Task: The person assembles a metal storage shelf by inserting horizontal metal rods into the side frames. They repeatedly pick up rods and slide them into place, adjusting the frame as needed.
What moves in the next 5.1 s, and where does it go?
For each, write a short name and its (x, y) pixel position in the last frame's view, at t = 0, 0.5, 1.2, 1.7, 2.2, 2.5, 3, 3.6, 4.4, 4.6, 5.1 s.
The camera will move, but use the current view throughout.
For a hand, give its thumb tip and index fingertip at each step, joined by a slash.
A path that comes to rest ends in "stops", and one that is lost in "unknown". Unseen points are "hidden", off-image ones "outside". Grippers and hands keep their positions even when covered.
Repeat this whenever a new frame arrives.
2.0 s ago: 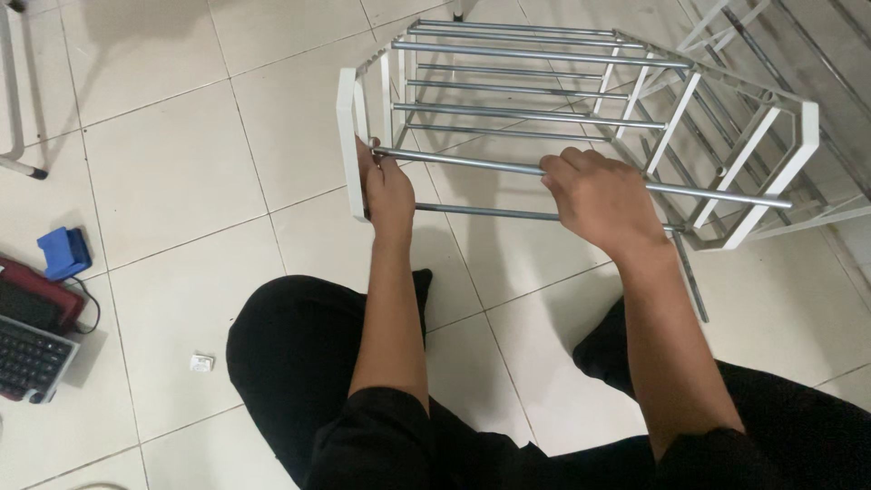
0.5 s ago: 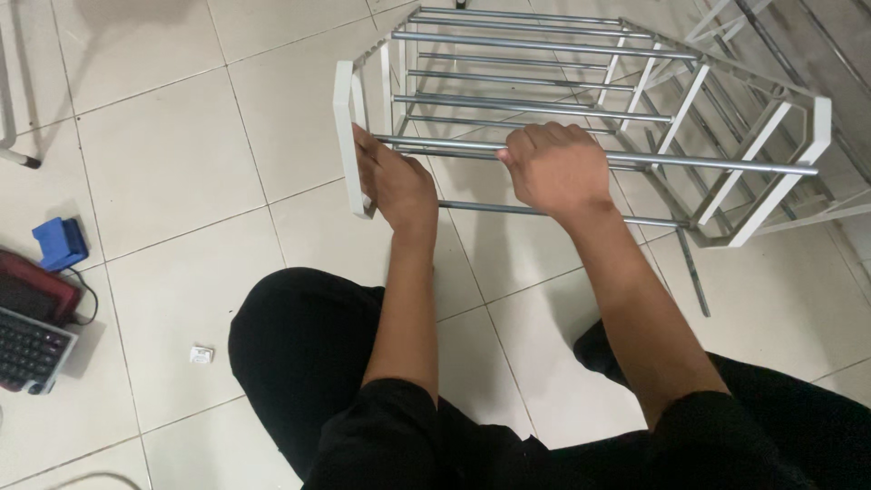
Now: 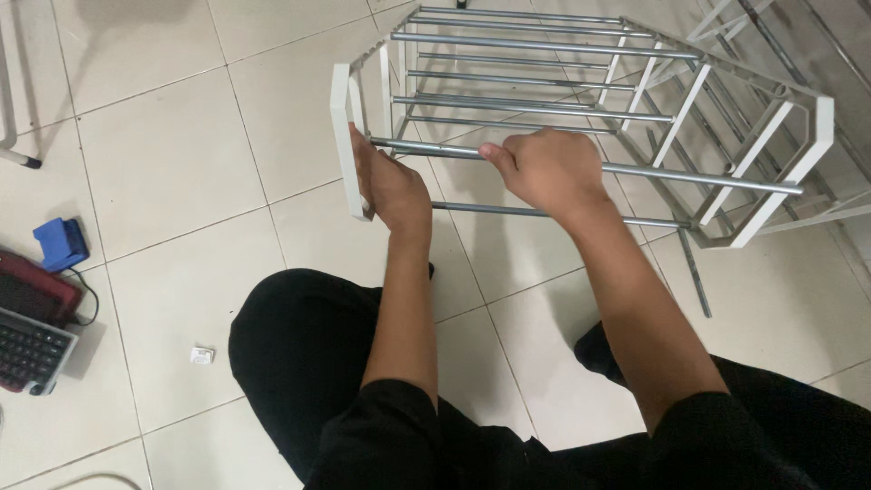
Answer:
white shelf frame with metal rods: (558, 120) (557, 118) (562, 112) (560, 84) (555, 88) (553, 87) (549, 104) (551, 107) (565, 110) stops
metal rod: (588, 165) (585, 172) (594, 158) (612, 113) (608, 126) (605, 122) (598, 156) (603, 154) (597, 164) (597, 160) (605, 158)
left hand: (385, 161)/(351, 127) (381, 157)/(347, 133) (426, 174)/(404, 138) (386, 163)/(371, 152) (382, 153)/(373, 154) (392, 154)/(371, 151) (372, 155)/(358, 151) (383, 157)/(371, 163) (386, 155)/(378, 156) (391, 158)/(378, 135) (389, 165)/(377, 130)
right hand: (484, 152)/(518, 172) (461, 158)/(490, 165) (464, 152)/(486, 149) (485, 117)/(495, 105) (467, 114)/(493, 121) (452, 123)/(470, 107) (442, 143)/(467, 148) (437, 137)/(454, 145) (429, 150)/(444, 149) (431, 156)/(441, 140) (437, 145)/(453, 157)

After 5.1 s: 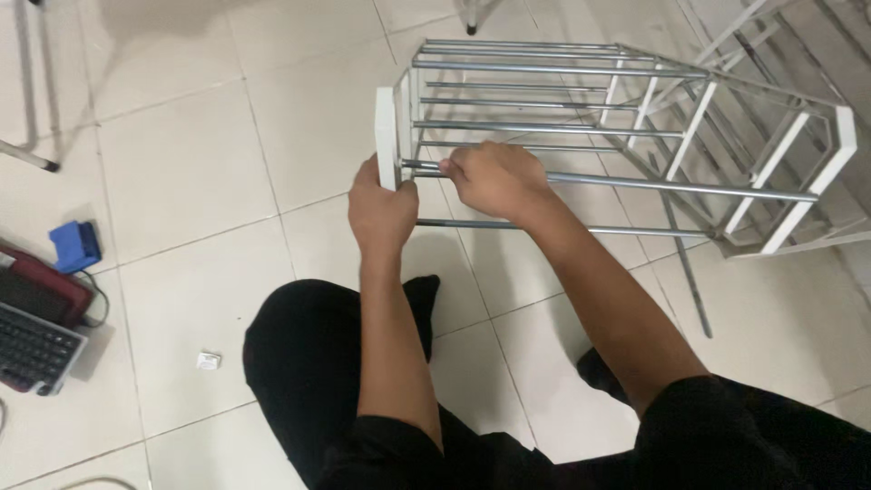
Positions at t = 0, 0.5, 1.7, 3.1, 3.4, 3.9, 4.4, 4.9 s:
white shelf frame with metal rods: (572, 132) (575, 124) (581, 114) (584, 101) (587, 107) (579, 122) (575, 117) (572, 121)
metal rod: (610, 181) (609, 175) (599, 168) (601, 159) (600, 171) (592, 180) (586, 179) (582, 178)
left hand: (399, 182)/(388, 147) (402, 181)/(394, 157) (401, 167)/(394, 164) (404, 169)/(399, 170) (408, 171)/(402, 171) (405, 170)/(398, 167) (402, 171)/(398, 172) (385, 152)/(385, 152)
right hand: (445, 163)/(461, 176) (440, 166)/(456, 161) (448, 171)/(469, 156) (488, 159)/(513, 165) (471, 164)/(499, 168) (484, 175)/(501, 162) (573, 180)/(598, 182) (596, 180)/(618, 163)

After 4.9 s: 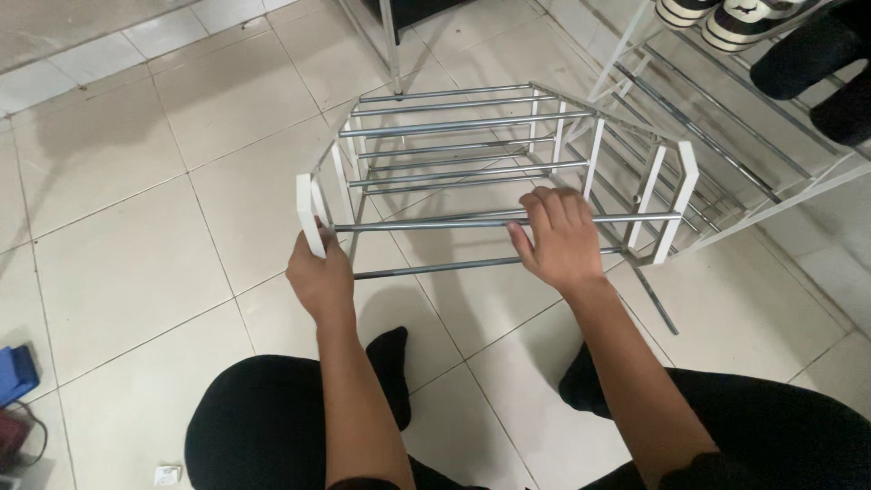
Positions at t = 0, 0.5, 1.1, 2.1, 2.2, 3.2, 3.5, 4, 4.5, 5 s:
white shelf frame with metal rods: (487, 174) (474, 172) (461, 171) (464, 173) (459, 175) (455, 174) (454, 177) (441, 198) stops
metal rod: (506, 222) (485, 221) (475, 209) (464, 219) (466, 219) (468, 229) (467, 221) (454, 225) (445, 239) (442, 247)
left hand: (324, 227)/(325, 227) (301, 221)/(301, 220) (631, 233)/(640, 205) (618, 216)/(605, 221) (617, 221)/(604, 224) (584, 217)/(588, 207) (582, 215)/(594, 192) (613, 184)/(584, 195) (586, 198)/(596, 181) (582, 204)/(579, 206)
right hand: (518, 221)/(533, 204) (667, 216)/(639, 209) (659, 211)/(637, 215) (635, 223)/(663, 206) (630, 229)/(662, 211) (580, 241)/(620, 212) (571, 248)/(606, 211) (604, 229)/(612, 186) (617, 207)/(623, 179) (608, 200)/(629, 168)

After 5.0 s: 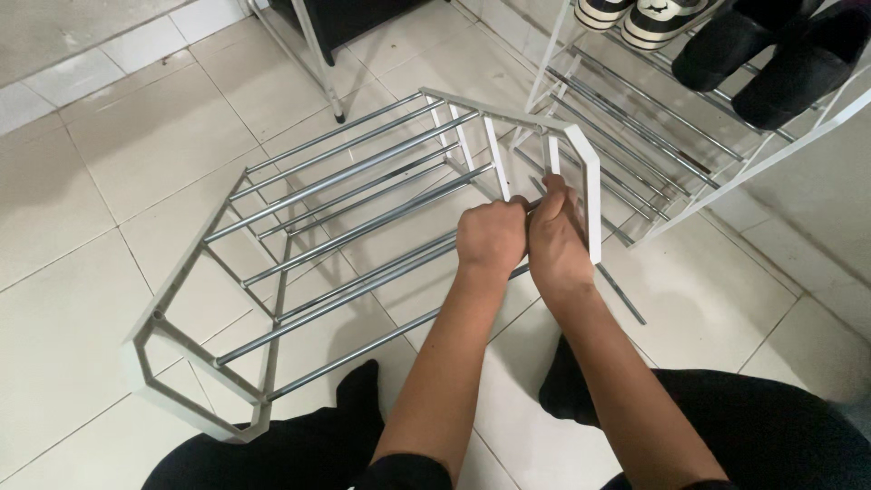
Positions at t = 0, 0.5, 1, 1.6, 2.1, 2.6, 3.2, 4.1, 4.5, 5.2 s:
left hand: (518, 217)/(515, 218) (517, 225)/(515, 233) (532, 213)/(531, 208) (532, 209)/(524, 217) (526, 218)/(525, 225) (529, 212)/(533, 207) (529, 217)/(531, 214) (531, 218)/(527, 214) (534, 224)/(529, 214) (525, 218)/(521, 214)
right hand: (539, 212)/(554, 178) (546, 207)/(554, 183) (545, 202)/(549, 195) (557, 217)/(565, 196) (548, 219)/(557, 216) (540, 200)/(550, 198) (536, 216)/(553, 195) (540, 212)/(547, 201) (533, 218)/(542, 214) (529, 209)/(538, 214)

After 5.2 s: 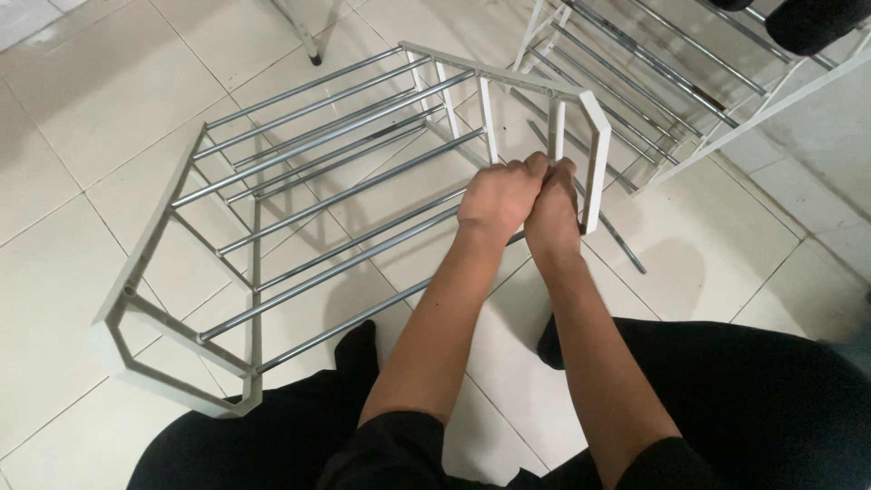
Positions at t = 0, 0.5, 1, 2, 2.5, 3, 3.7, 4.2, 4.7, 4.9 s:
white shelf frame with metal rods: (351, 201) (350, 208) (350, 206) (360, 202) (360, 207) (372, 195) (378, 176) (389, 183) stops
metal rod: (374, 253) (376, 256) (376, 252) (384, 251) (384, 257) (393, 249) (395, 244) (407, 250) (411, 237) (410, 242)
left hand: (528, 179)/(524, 175) (536, 173)/(522, 175) (541, 170)/(524, 177) (306, 264)/(242, 303) (272, 277)/(156, 327) (314, 278)/(174, 304) (329, 265)/(195, 287) (338, 268)/(213, 291) (339, 257)/(215, 283) (337, 265)/(215, 291)
right hand: (533, 170)/(543, 174) (559, 165)/(540, 185) (564, 165)/(539, 186) (512, 167)/(561, 154) (517, 182)/(545, 178) (543, 187)/(555, 189) (533, 186)/(555, 193) (545, 202)/(566, 200) (510, 198)/(585, 187) (515, 205)/(587, 189)

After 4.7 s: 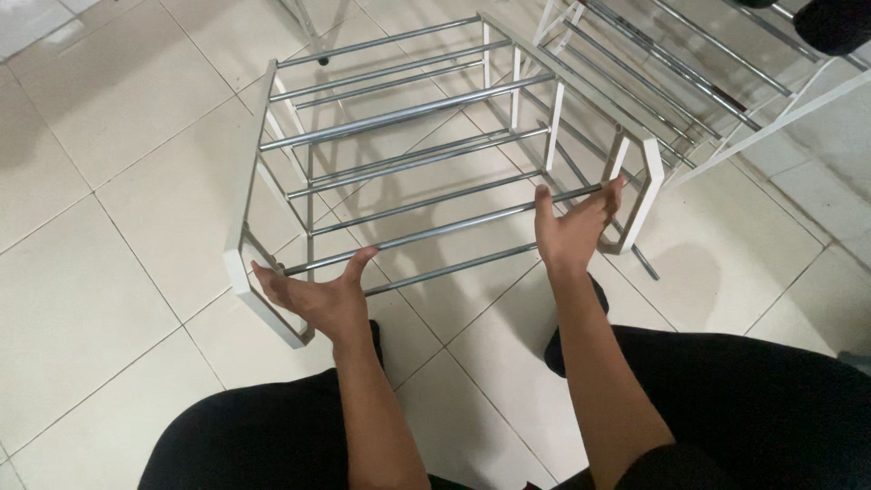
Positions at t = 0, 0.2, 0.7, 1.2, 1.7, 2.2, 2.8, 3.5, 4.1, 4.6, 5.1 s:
white shelf frame with metal rods: (422, 167) (418, 172) (416, 169) (436, 168) (439, 175) (426, 161) (426, 169) (441, 137) (453, 148) (432, 167) (421, 168)
metal rod: (444, 229) (442, 234) (436, 219) (451, 190) (465, 230) (450, 267) (448, 280) (478, 266) (471, 266) (468, 274) (448, 276)
metal rod: (599, 200) (599, 200) (599, 200) (599, 200) (599, 200) (599, 200) (599, 200) (592, 191) (587, 180) (476, 135) (465, 238)
left hand: (373, 248)/(250, 271) (371, 255)/(249, 279) (359, 236)/(219, 254) (355, 212)/(258, 208) (387, 246)/(312, 247) (401, 276)/(345, 279) (549, 248)/(532, 219) (617, 239)/(615, 226) (614, 224)/(619, 198) (365, 291)/(332, 276) (327, 296)/(312, 289)
right hand: (542, 192)/(619, 183) (546, 199)/(620, 184) (556, 186)/(638, 165) (572, 169)/(620, 139) (547, 217)/(590, 191) (516, 256)/(552, 234) (578, 256)/(577, 269) (635, 266)/(645, 248) (631, 265)/(633, 256) (570, 219)/(568, 205) (543, 234)/(529, 223)

